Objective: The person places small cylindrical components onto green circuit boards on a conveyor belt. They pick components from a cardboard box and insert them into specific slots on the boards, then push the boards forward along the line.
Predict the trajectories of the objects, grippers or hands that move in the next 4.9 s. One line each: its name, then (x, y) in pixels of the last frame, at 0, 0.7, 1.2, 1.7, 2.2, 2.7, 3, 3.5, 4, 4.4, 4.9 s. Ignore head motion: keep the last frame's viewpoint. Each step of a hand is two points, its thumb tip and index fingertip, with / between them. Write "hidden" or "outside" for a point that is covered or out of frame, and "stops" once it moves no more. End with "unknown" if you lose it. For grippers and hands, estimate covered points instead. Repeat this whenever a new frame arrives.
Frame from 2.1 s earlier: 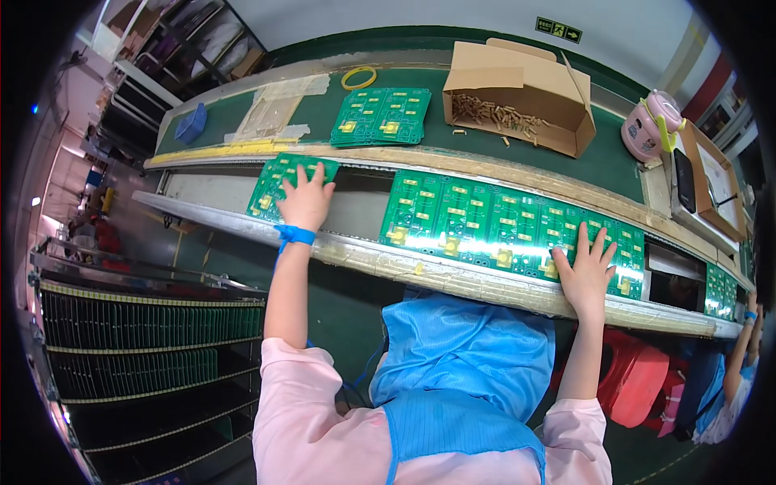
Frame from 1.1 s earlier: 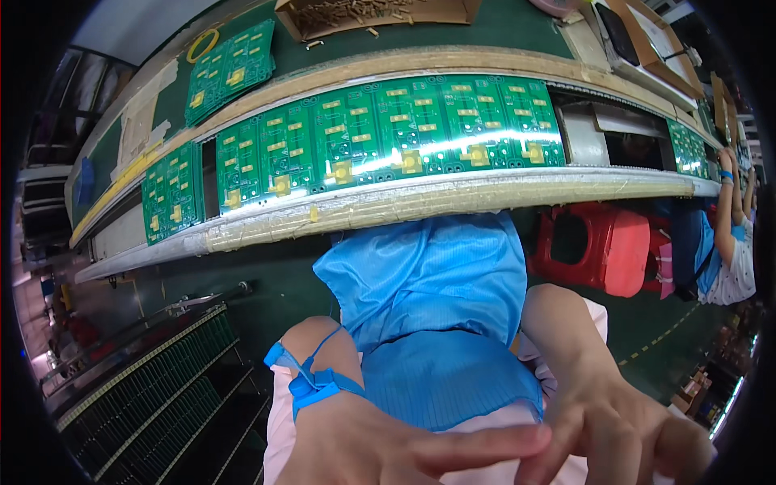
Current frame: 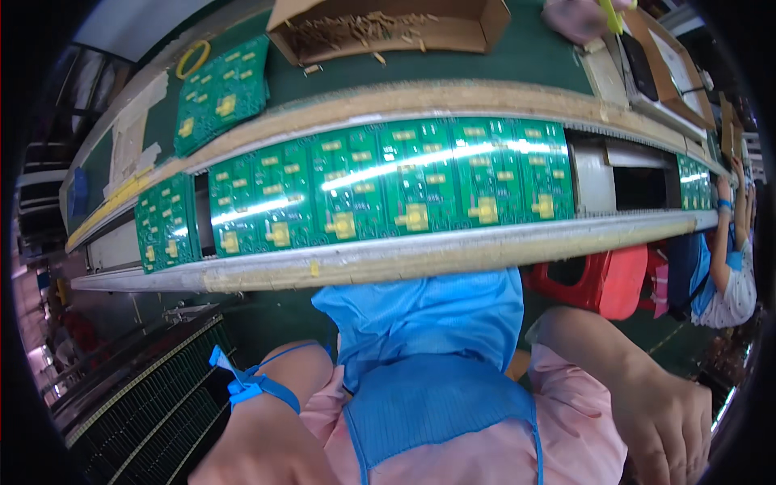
small tan cylindrical component: (313, 69) (323, 65) (365, 68) (541, 132) (535, 136) (537, 136) (537, 140) (534, 140) (532, 144) (534, 146) hidden
small tan cylindrical component: (380, 58) (385, 52) (481, 75) (553, 149) (554, 150) (552, 157) (551, 158) (553, 159) (551, 159) (551, 159) hidden

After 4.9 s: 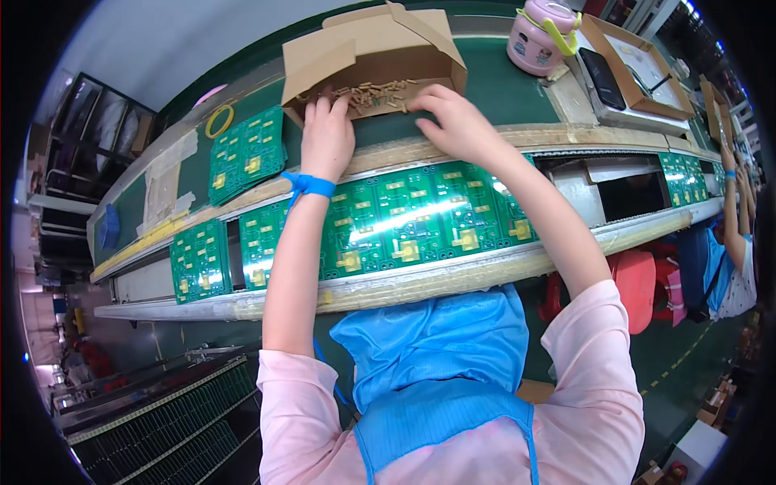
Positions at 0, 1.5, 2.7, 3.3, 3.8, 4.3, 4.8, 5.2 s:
small tan cylindrical component: hidden (415, 117) (460, 175) (460, 179) (465, 183) stops
small tan cylindrical component: hidden (489, 138) (482, 192) (485, 185) (487, 190) stops
small tan cylindrical component: hidden hidden hidden hidden hidden hidden (349, 141) (378, 165)
small tan cylindrical component: hidden hidden hidden hidden hidden (429, 113) (442, 117) (455, 119)
left hand: (342, 115)/(347, 94) (408, 121)/(413, 110) (453, 181)/(455, 173) (454, 183)/(457, 175) (461, 187)/(463, 180) (407, 159)/(410, 136) (356, 145)/(353, 139) (383, 169)/(388, 163)
right hand: (420, 122)/(414, 107) (492, 142)/(485, 135) (492, 197)/(487, 191) (493, 191)/(483, 170) (493, 180)/(484, 163) (472, 146)/(464, 139) (453, 124)/(443, 117) (461, 121)/(456, 118)

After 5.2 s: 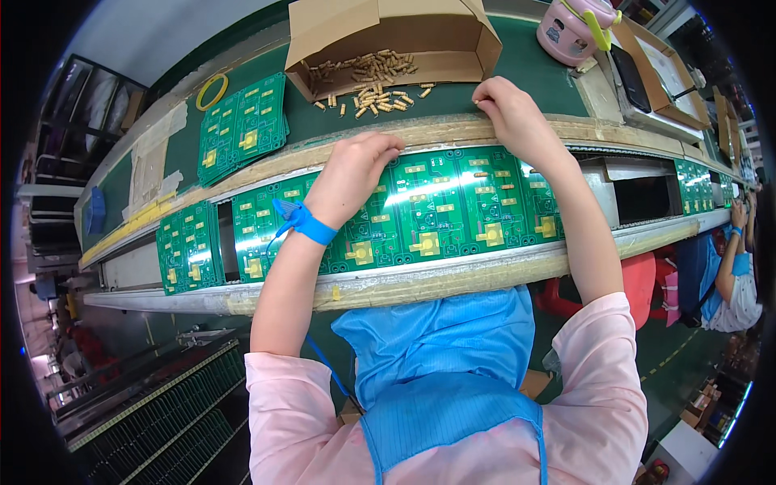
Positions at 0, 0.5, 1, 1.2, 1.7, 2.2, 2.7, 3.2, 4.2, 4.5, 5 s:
green circuit board panel: (274, 232) (274, 232) (274, 232) (274, 232) (274, 232) (280, 228) (306, 226) (324, 224) stops
green circuit board panel: (396, 212) (396, 212) (396, 212) (396, 212) (396, 212) (399, 210) (433, 206) (452, 205) stops
green circuit board panel: (521, 196) (521, 196) (521, 196) (521, 196) (521, 196) (524, 196) (544, 195) (559, 194) stops
small tan cylindrical component: (399, 150) (416, 172) (421, 173) (425, 177) (421, 182) (460, 177) (460, 177) (460, 177) hidden hidden hidden
small tan cylindrical component: (478, 102) (454, 180) (452, 182) (449, 184) (445, 186) (442, 191) (486, 189) (486, 189) hidden hidden hidden
small tan cylindrical component: hidden hidden hidden hidden hidden hidden (345, 108) (345, 110) (408, 171) (409, 175) (412, 178)
small tan cylindrical component: hidden hidden hidden hidden hidden (429, 93) (429, 92) (453, 106) (442, 163) (436, 169) (435, 179)
left hand: (394, 152)/(399, 145) (411, 177)/(414, 172) (411, 181)/(416, 173) (413, 186)/(422, 176) (414, 186)/(418, 180) (342, 214)/(319, 211) (346, 220)/(315, 215) (347, 131)/(351, 109) (396, 177)/(404, 170) (400, 181)/(406, 174) (402, 183)/(410, 176)
right hand: (481, 104)/(475, 100) (464, 179)/(458, 176) (462, 184)/(456, 180) (461, 188)/(455, 184) (457, 189)/(450, 184) (453, 193)/(450, 188) (459, 114)/(439, 96) (464, 111)/(450, 97) (452, 160)/(445, 156) (442, 172)/(435, 164) (442, 179)/(436, 171)

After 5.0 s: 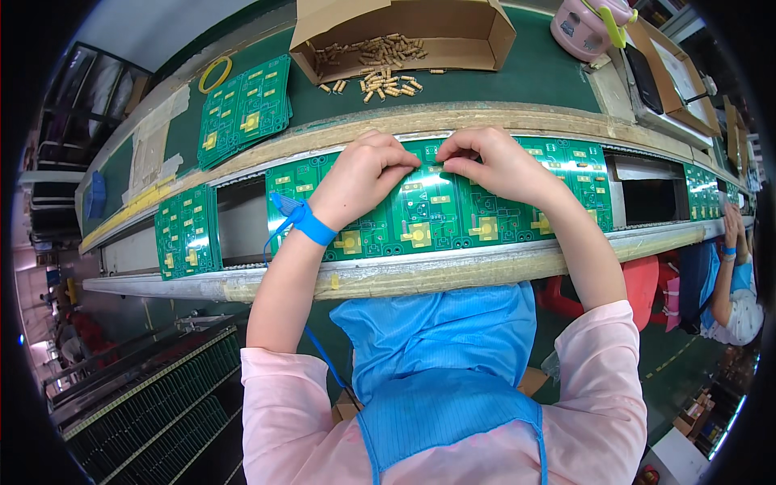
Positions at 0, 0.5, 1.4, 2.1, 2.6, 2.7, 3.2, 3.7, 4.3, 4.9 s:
green circuit board panel: (325, 210) (325, 210) (325, 210) (327, 208) (397, 199) stops
green circuit board panel: (458, 194) (458, 194) (458, 194) (457, 194) (526, 192) stops
green circuit board panel: (567, 188) (567, 188) (567, 188) (570, 186) (611, 188) stops
small tan cylindrical component: (417, 166) (415, 169) (408, 170) (483, 164) stops
small tan cylindrical component: (440, 167) (438, 174) (434, 178) (434, 184) (469, 181) (476, 181) (509, 179) stops
small tan cylindrical component: hidden hidden hidden hidden hidden hidden (354, 112) (407, 142) (394, 131) (412, 150)
small tan cylindrical component: hidden hidden hidden hidden hidden (414, 89) (476, 95) (485, 97) (442, 175) (437, 184)
left hand: (406, 171)/(415, 164) (408, 171)/(411, 166) (395, 176)/(391, 167) (335, 195)/(312, 187) (406, 158)/(387, 145) (390, 131)/(384, 109) (352, 120)/(356, 108) (394, 149)/(409, 135) (388, 142)/(397, 129) (397, 158)/(408, 149)
right hand: (447, 168)/(442, 160) (449, 177)/(441, 170) (446, 179)/(441, 173) (445, 184)/(442, 180) (438, 122)/(424, 94) (437, 124)/(423, 100) (490, 100)/(476, 87) (495, 102)/(485, 95) (457, 177)/(446, 169) (450, 186)/(445, 179)

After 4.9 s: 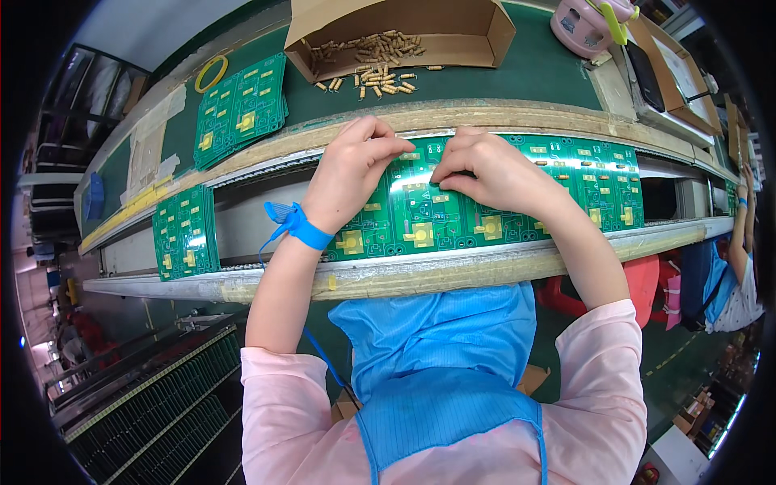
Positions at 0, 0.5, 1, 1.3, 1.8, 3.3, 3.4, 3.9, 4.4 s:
small tan cylindrical component: (410, 148) (414, 158) (414, 159) (414, 160) (419, 165) (456, 164) (456, 164) hidden hidden
small tan cylindrical component: hidden hidden hidden hidden hidden (462, 99) (465, 99) (427, 174) (415, 180)
left hand: (394, 156)/(405, 148) (396, 166)/(413, 154) (393, 168)/(414, 154) (396, 171)/(416, 157) (408, 171)/(420, 162) (326, 109)/(337, 86) (320, 108)/(333, 89) (313, 112)/(325, 91) (319, 113)/(333, 87)
right hand: (449, 185)/(443, 177) (447, 182)/(445, 179) (439, 102)/(433, 74) (439, 105)/(435, 78) (437, 106)/(425, 84) (467, 98)/(463, 91) (472, 96)/(467, 90) (438, 169)/(433, 163) (423, 179)/(419, 174)

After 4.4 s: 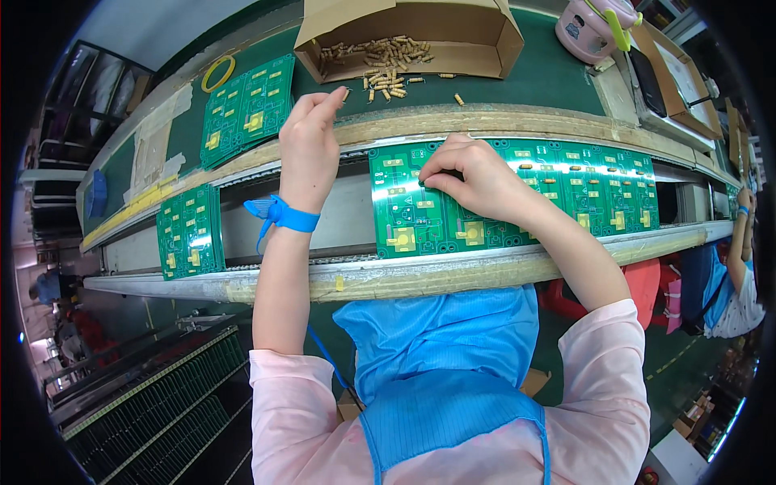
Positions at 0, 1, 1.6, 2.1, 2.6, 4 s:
green circuit board panel: (632, 190) (632, 190) (632, 190) (632, 190) (632, 190) (651, 197)
small tan cylindrical component: (344, 92) (393, 159) (396, 164) (393, 163) (397, 168) (393, 176)
left hand: (328, 114)/(343, 89) (383, 164)/(393, 155) (383, 169)/(392, 159) (381, 170)/(391, 155) (384, 174)/(394, 163) (356, 154)/(368, 150)
right hand: (430, 182)/(426, 177) (424, 190)/(425, 185) (423, 191)/(422, 188) (423, 191)/(422, 188) (422, 191)/(422, 188) (386, 292)/(375, 243)

